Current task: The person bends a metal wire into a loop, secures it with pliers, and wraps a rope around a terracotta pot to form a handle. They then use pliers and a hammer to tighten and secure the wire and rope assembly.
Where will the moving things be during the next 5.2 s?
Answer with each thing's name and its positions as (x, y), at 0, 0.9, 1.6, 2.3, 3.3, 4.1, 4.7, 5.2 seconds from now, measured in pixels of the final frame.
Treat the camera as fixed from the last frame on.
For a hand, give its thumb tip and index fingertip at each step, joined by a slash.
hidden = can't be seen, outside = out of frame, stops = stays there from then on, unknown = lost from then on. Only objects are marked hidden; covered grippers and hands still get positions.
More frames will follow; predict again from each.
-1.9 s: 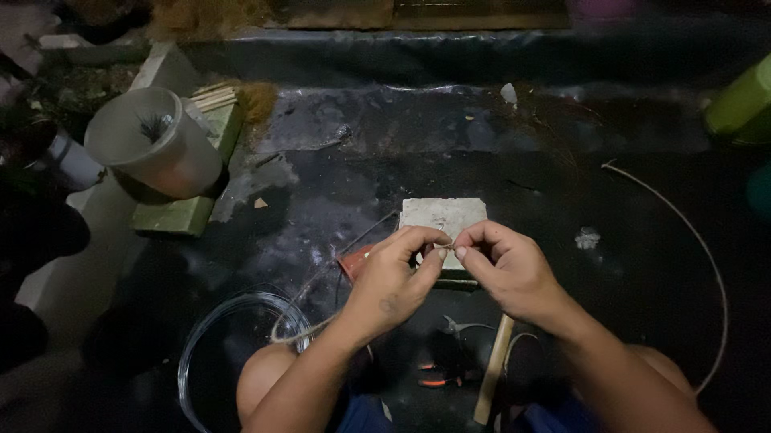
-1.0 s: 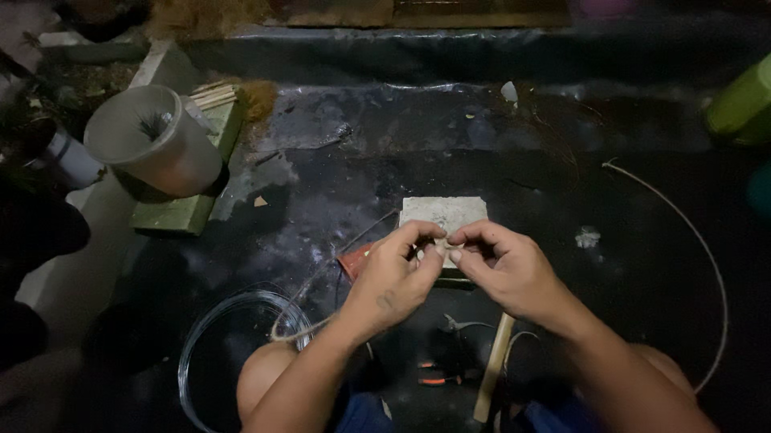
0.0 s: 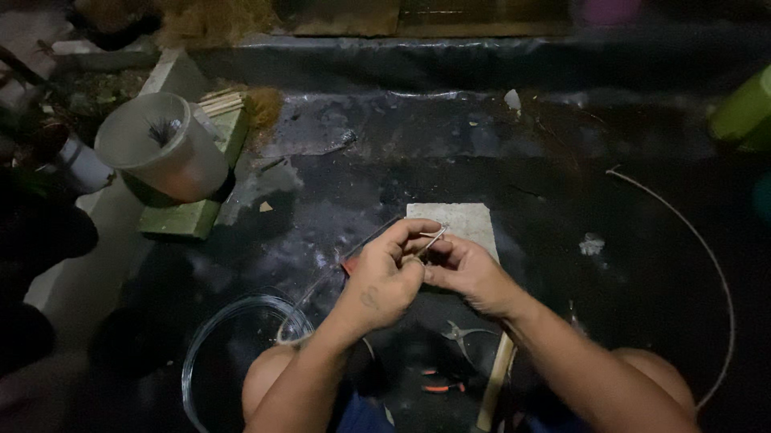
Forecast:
rope-wrapped metal wire: (278, 338) (264, 334) (262, 326) (253, 279) (246, 273) (248, 269) (244, 267) (255, 289)
left hand: (417, 261)/(439, 227) (416, 246)/(416, 234) (412, 243)/(408, 239) (456, 286)/(442, 283) (442, 275)/(439, 269) (452, 281)/(450, 278) (453, 276)/(449, 269) (411, 247)/(409, 240)
right hand: (422, 271)/(409, 251) (432, 259)/(423, 258) (429, 279)/(427, 273) (462, 240)/(456, 237) (434, 238)/(430, 245) (454, 236)/(450, 235) (480, 275)/(476, 267) (437, 266)/(430, 269)

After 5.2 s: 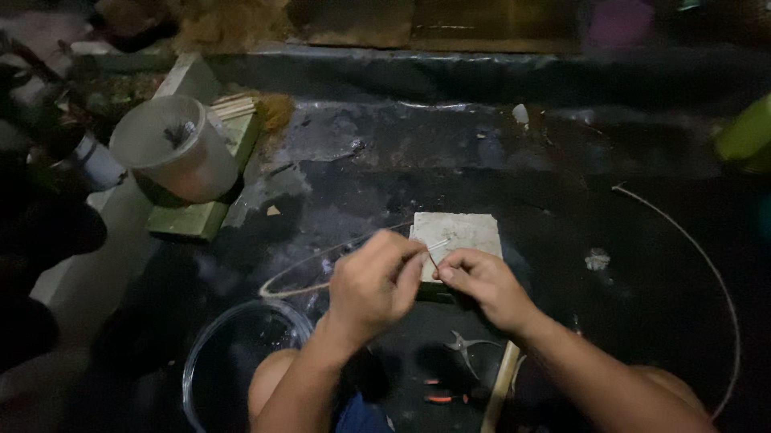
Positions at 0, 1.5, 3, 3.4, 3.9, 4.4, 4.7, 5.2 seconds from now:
rope-wrapped metal wire: (264, 291) (282, 256) (303, 288) (291, 263) (304, 285) (298, 267) (308, 277) (313, 299)
left hand: (421, 255)/(420, 248) (454, 288)/(450, 281) (428, 242)/(423, 234) (457, 277)/(453, 269) (429, 263)/(430, 244) (446, 273)/(450, 263) (454, 285)/(448, 281) (431, 254)/(430, 241)
right hand: (444, 275)/(436, 279) (450, 253)/(447, 253) (452, 265)/(449, 264) (478, 271)/(481, 268) (447, 266)/(443, 270) (475, 285)/(477, 279) (461, 249)/(457, 251) (450, 278)/(444, 275)

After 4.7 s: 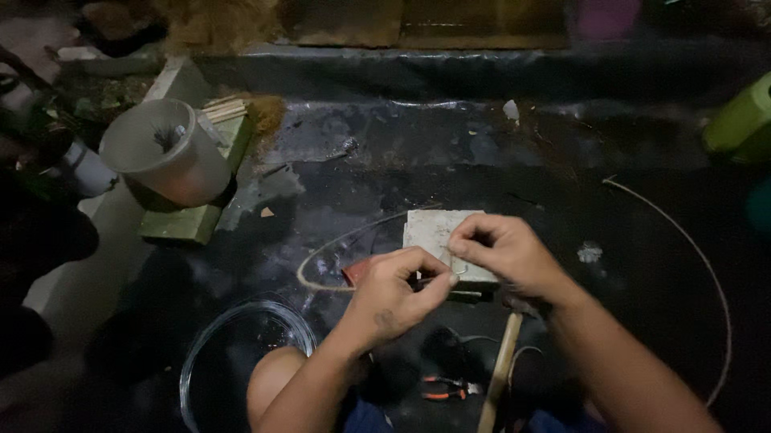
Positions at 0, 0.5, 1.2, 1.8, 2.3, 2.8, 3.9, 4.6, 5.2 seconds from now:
rope-wrapped metal wire: (301, 277) (307, 299) (309, 274) (326, 294) (381, 232) (398, 206) (354, 311) (353, 311) (348, 316)
left hand: (448, 281)/(441, 277) (424, 251)/(423, 237) (454, 283)/(448, 278) (421, 248)/(429, 263) (431, 254)/(438, 268) (394, 217)/(406, 225) (487, 293)/(486, 276) (493, 287)/(494, 270) (486, 279)/(487, 267)
right hand: (454, 245)/(450, 247) (444, 275)/(438, 272) (449, 257)/(445, 258) (443, 261)/(439, 261) (442, 251)/(440, 258) (410, 231)/(412, 237) (498, 286)/(506, 276) (505, 277)/(502, 271) (496, 274)/(496, 270)

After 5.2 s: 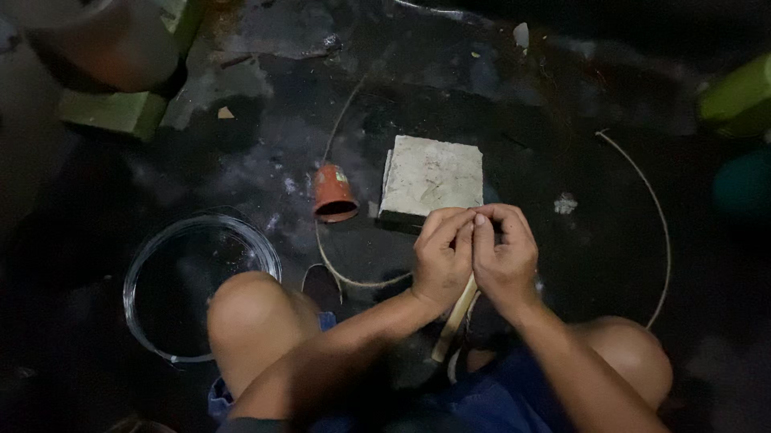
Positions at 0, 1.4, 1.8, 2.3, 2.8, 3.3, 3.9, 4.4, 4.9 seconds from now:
rope-wrapped metal wire: (319, 244) (313, 241) (315, 239) (305, 237) (300, 234) (297, 228) (286, 219) (287, 220) (306, 221)
left hand: (471, 223)/(474, 210) (472, 225)/(470, 217) (464, 226)/(462, 218) (447, 224)/(447, 220) (431, 221)/(434, 219) (448, 225)/(442, 217) (437, 255)/(442, 248) (435, 259)/(433, 251) (431, 233)/(426, 223)
right hand: (481, 219)/(481, 215) (491, 222)/(487, 206) (481, 218)/(476, 211) (480, 220)/(475, 214) (471, 223)/(467, 216) (452, 239)/(446, 233) (440, 224)/(434, 226) (415, 221)/(417, 229) (486, 192)/(476, 207)

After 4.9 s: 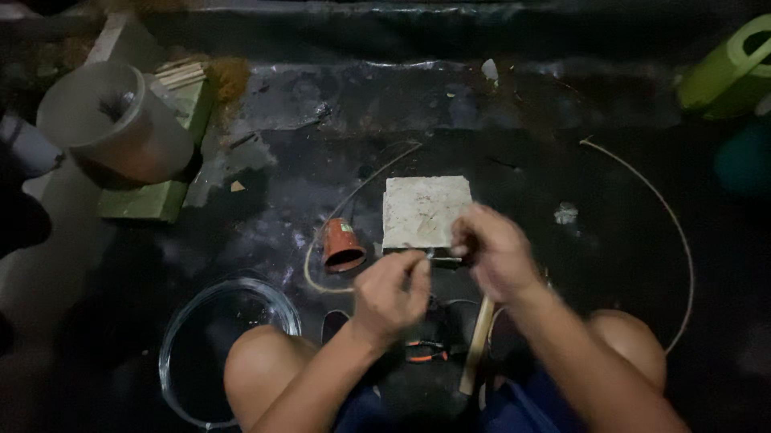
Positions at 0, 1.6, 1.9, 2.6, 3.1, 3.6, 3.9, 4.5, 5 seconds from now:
rope-wrapped metal wire: (307, 267) (309, 261) (314, 263) (323, 257) (308, 251) (316, 258) (307, 257) (301, 257) (312, 257)
left hand: (425, 260)/(417, 252) (411, 256)/(407, 249) (402, 257)/(397, 247) (408, 255)/(412, 233) (410, 233)/(415, 215) (407, 235)/(414, 216) (403, 230)/(410, 213) (412, 230)/(413, 217) (399, 228)/(417, 251)
right hand: (469, 214)/(463, 229) outside/(735, 409) outside (422, 245)/(412, 239) (433, 241)/(427, 217) (420, 258)/(418, 243) (435, 251)/(429, 233) (446, 237)/(440, 228) (427, 234)/(424, 227)

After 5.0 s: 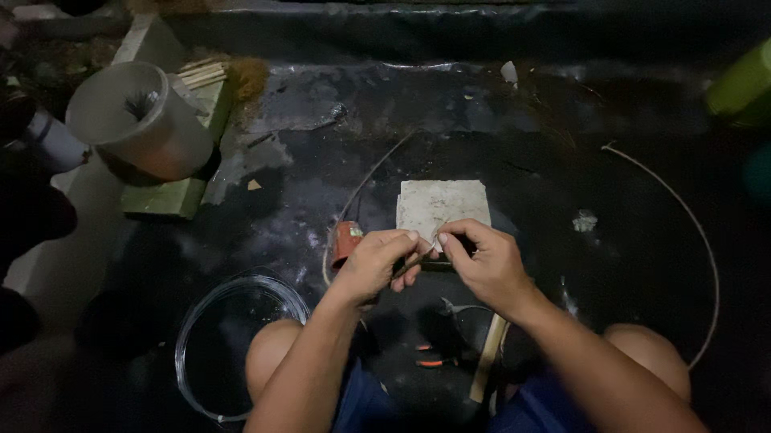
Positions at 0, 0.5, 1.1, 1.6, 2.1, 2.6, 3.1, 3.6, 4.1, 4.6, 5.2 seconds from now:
rope-wrapped metal wire: (326, 259) (337, 252) (324, 264) (304, 257) (324, 267) (322, 268) (325, 273) stops
left hand: (414, 233)/(431, 256) (438, 234)/(449, 254) (428, 242)/(431, 232) (437, 261)/(435, 236) (432, 244)/(437, 247) (446, 252)/(443, 238) (457, 251)/(453, 232) (454, 247)/(446, 225) (454, 256)/(449, 233) (455, 265)/(447, 233) (458, 265)/(465, 255)
right hand: (442, 239)/(439, 232) (456, 248)/(453, 240) (466, 251)/(465, 242) (461, 262)/(460, 252) (458, 257)/(462, 250) (462, 273)/(463, 257) (467, 264)/(468, 251) (472, 255)/(466, 245) (466, 252)/(464, 234) (466, 260)/(465, 249) (471, 264)/(473, 255)

